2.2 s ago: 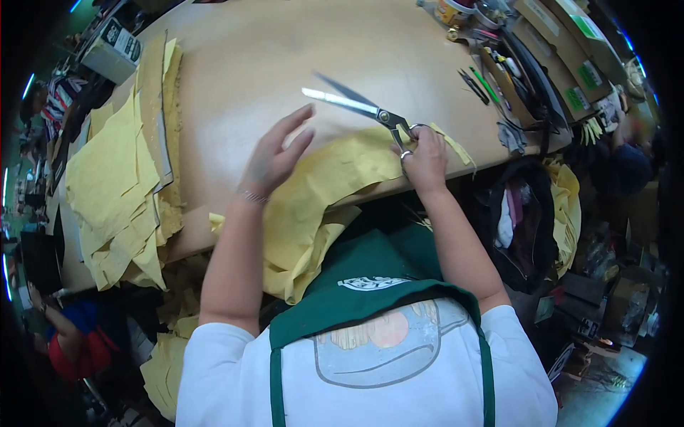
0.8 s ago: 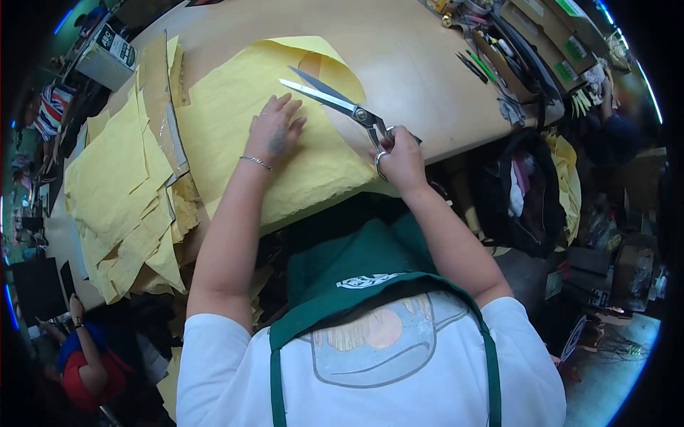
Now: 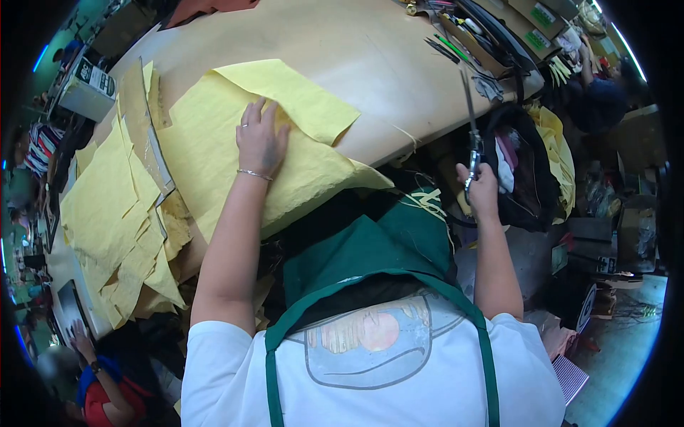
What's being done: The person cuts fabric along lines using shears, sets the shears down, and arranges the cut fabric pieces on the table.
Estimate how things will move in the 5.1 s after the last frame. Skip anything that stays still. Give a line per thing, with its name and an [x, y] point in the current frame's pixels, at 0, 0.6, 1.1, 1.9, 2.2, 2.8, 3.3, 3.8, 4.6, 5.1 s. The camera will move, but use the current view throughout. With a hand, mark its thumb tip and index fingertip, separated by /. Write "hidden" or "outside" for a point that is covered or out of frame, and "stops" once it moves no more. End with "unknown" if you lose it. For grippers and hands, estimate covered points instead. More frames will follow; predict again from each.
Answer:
metal shears: [473, 141] [418, 196] [399, 170] [394, 164] [411, 162] [395, 104] [392, 36] [402, 59] stops
yellow fabric piece: [262, 144] [259, 136] [255, 137] [254, 138] [254, 138] [243, 154] [238, 150] [248, 144] [172, 66] [96, 263]
left hand: [291, 124]/[284, 101] [320, 143]/[339, 125] [325, 147]/[334, 134] [325, 147]/[334, 135] [326, 141]/[334, 125] [208, 213]/[193, 206] [231, 232]/[216, 218] [212, 219]/[194, 222] [98, 71]/[108, 57] [89, 309]/[91, 303]
right hand: [457, 167]/[469, 174] [438, 220]/[439, 237] [411, 196]/[424, 209] [405, 194]/[421, 205] [415, 190]/[427, 207] [392, 151]/[419, 139] [387, 68]/[415, 59] [400, 87]/[425, 77] stops

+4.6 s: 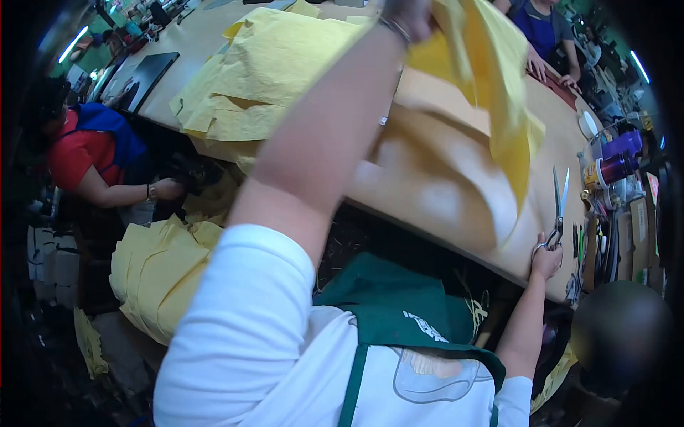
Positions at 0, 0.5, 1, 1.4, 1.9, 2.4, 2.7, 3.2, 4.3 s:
yellow fabric piece: [486, 75] [245, 76] [228, 120] stops
yellow fabric piece: [160, 272] [160, 272] [178, 283] [177, 285] [173, 275] [120, 255] [75, 224] [473, 121] [496, 170]
left hand: [460, 7]/[471, 11] [183, 91]/[189, 91] [189, 278]/[177, 271] [179, 276]/[176, 275] [172, 264]/[171, 269] [86, 277]/[89, 270] [62, 224]/[62, 219] [533, 160]/[530, 124] [486, 226]/[489, 198]

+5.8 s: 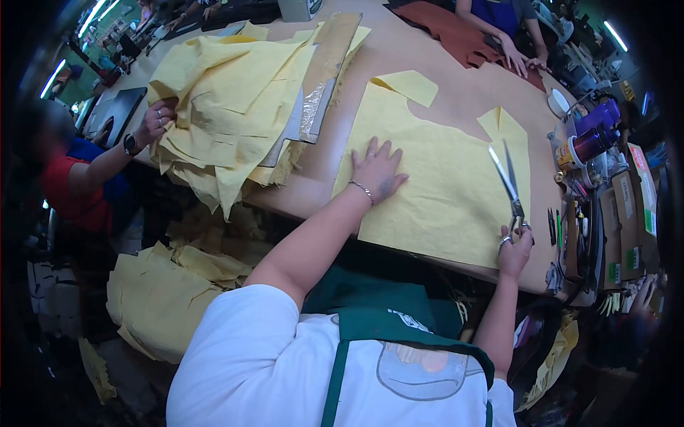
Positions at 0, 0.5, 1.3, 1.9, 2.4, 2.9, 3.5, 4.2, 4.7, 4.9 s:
metal shears: [516, 206] [511, 206] [511, 207] [510, 214] [509, 217] [537, 202] [530, 221] [566, 184] [472, 309] [457, 314]
yellow fabric piece: [438, 181] hidden hidden [446, 190] [444, 190] [467, 178] [476, 182] [492, 177] [487, 187] [487, 188]
right hand: [504, 231]/[519, 230] [500, 228]/[517, 228] [499, 229]/[516, 229] [499, 235]/[515, 234] [498, 239]/[514, 238] [527, 224]/[541, 223] [521, 240]/[535, 240] [562, 212]/[566, 210] [479, 333]/[465, 336] [470, 338]/[453, 347]

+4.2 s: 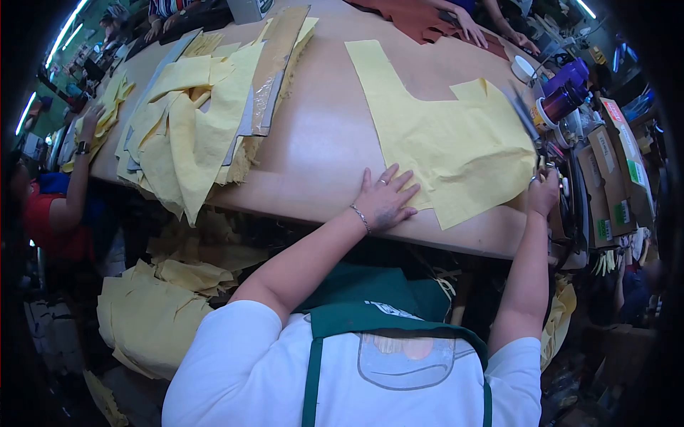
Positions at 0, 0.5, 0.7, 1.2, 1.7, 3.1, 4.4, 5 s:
metal shears: [538, 144] [454, 283] [438, 291] [418, 261] [410, 256] [409, 246] [402, 215] [401, 209]
yellow fabric piece: [454, 144] [450, 155] [451, 156] [450, 158] [450, 159] [450, 158] [447, 153] [447, 151]
left hand: [410, 212]/[412, 186] [381, 230]/[388, 212] [383, 229]/[391, 212] [391, 218]/[389, 221] [398, 215]/[395, 222] [396, 217]/[395, 223] [394, 221]/[391, 227] [395, 223]/[392, 228]
right hand: [538, 173]/[542, 171] [464, 308]/[451, 313] [455, 315]/[440, 326] [422, 290]/[421, 300] [412, 288]/[410, 294] [408, 276]/[413, 290] [402, 239]/[412, 261] [401, 232]/[412, 255]

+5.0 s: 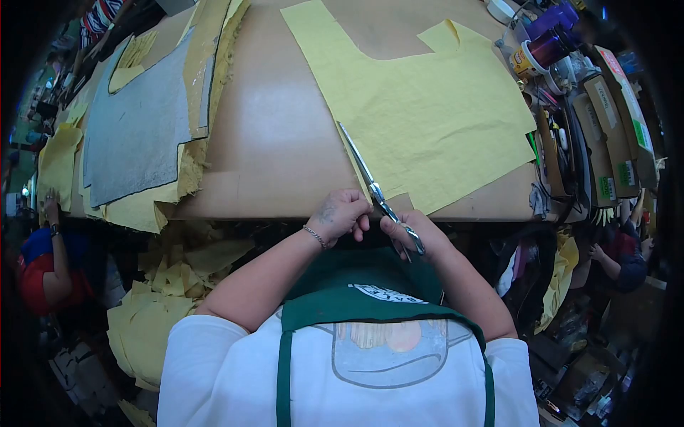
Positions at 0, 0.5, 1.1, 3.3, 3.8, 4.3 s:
metal shears: [375, 190] [368, 180] [363, 167] [337, 115] [334, 108] [336, 107]
right hand: [377, 219]/[395, 240] [371, 203]/[381, 230] [367, 188]/[381, 220] [334, 131]/[364, 166] [328, 125]/[357, 154] [338, 123]/[357, 158]

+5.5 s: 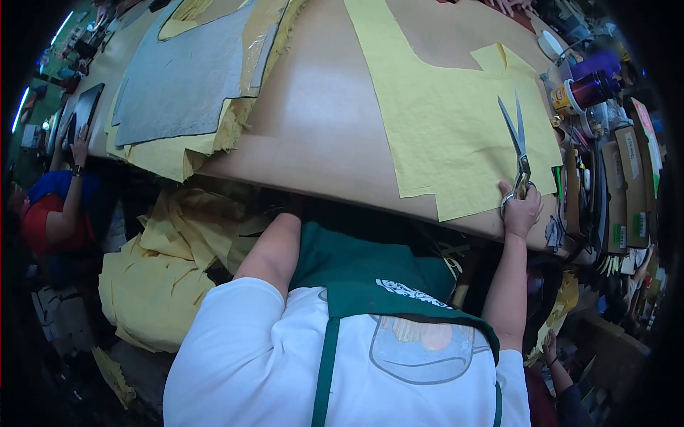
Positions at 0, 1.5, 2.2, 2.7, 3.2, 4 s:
left hand: [311, 186]/[301, 177] [295, 186]/[288, 175] [295, 187]/[288, 176] [296, 189]/[290, 178] [297, 190]/[291, 180] [350, 222]/[355, 206]

